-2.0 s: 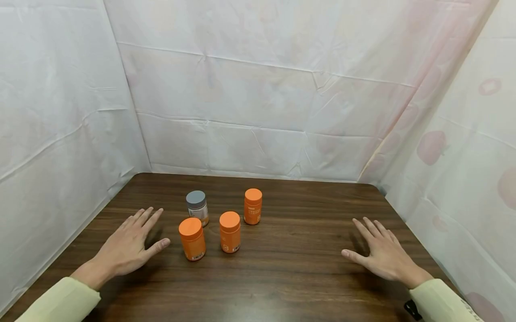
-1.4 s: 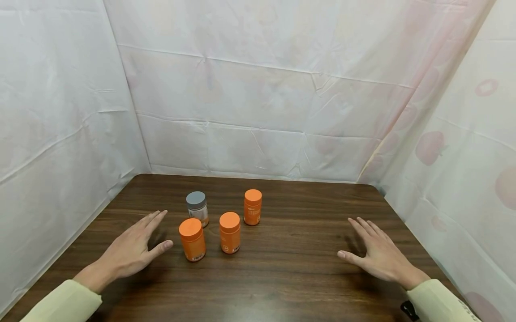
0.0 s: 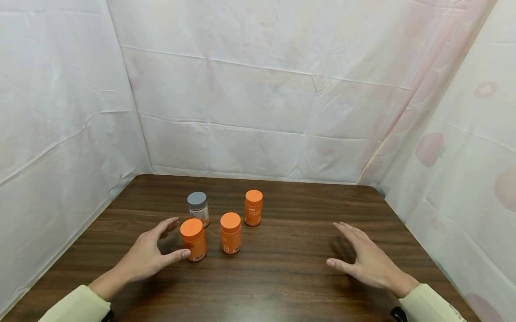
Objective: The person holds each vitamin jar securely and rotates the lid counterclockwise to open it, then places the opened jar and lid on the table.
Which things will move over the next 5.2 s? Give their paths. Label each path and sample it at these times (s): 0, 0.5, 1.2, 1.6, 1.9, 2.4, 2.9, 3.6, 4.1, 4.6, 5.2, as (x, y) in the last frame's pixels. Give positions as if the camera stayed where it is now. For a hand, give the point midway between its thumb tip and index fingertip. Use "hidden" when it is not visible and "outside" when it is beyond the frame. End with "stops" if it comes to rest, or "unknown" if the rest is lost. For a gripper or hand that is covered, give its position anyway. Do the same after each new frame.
orange vitamin jar: (194, 245) (194, 245) (194, 245) (194, 245) (194, 245) (194, 245) (197, 247) (204, 252) (212, 255) (219, 258) (227, 262)
orange jar lid: (192, 228) (192, 228) (192, 228) (192, 228) (191, 228) (191, 228) (195, 230) (206, 235) (215, 240) (224, 244) (235, 251)
left hand: (180, 235) (185, 239) (192, 239) (196, 240) (196, 245) (196, 245) (199, 246) (207, 251) (214, 256) (222, 260) (232, 268)

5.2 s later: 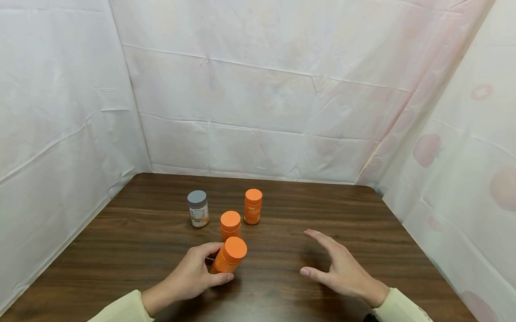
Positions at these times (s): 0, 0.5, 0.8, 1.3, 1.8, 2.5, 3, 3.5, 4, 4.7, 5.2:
orange vitamin jar: (227, 259) (235, 260) (240, 260) (246, 260) (253, 261) (259, 263) stops
orange jar lid: (235, 249) (245, 249) (249, 250) (257, 251) (264, 252) (272, 256) (275, 256) stops
left hand: (232, 265) (241, 267) (244, 269) (251, 272) (256, 273) (263, 275) stops
right hand: (303, 252) (300, 253) (300, 253) (297, 253) (292, 253) (281, 254) (274, 255) (271, 257) stops

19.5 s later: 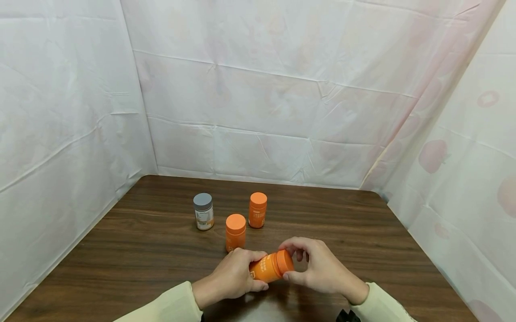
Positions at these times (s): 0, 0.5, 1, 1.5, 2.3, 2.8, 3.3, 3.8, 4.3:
orange vitamin jar: (266, 267) (266, 267) (266, 267) (266, 267) (264, 265) (263, 264) (260, 261) (256, 260) (249, 257)
orange jar lid: (285, 261) (285, 260) (285, 259) (287, 260) (294, 258) (296, 256) (298, 254) (301, 252) (305, 249)
left hand: (269, 279) (270, 280) (270, 280) (269, 279) (268, 276) (266, 276) (264, 270) (261, 267) (254, 265)
right hand: (280, 266) (278, 260) (280, 265) (282, 265) (290, 262) (293, 259) (294, 259) (299, 257) (306, 255)

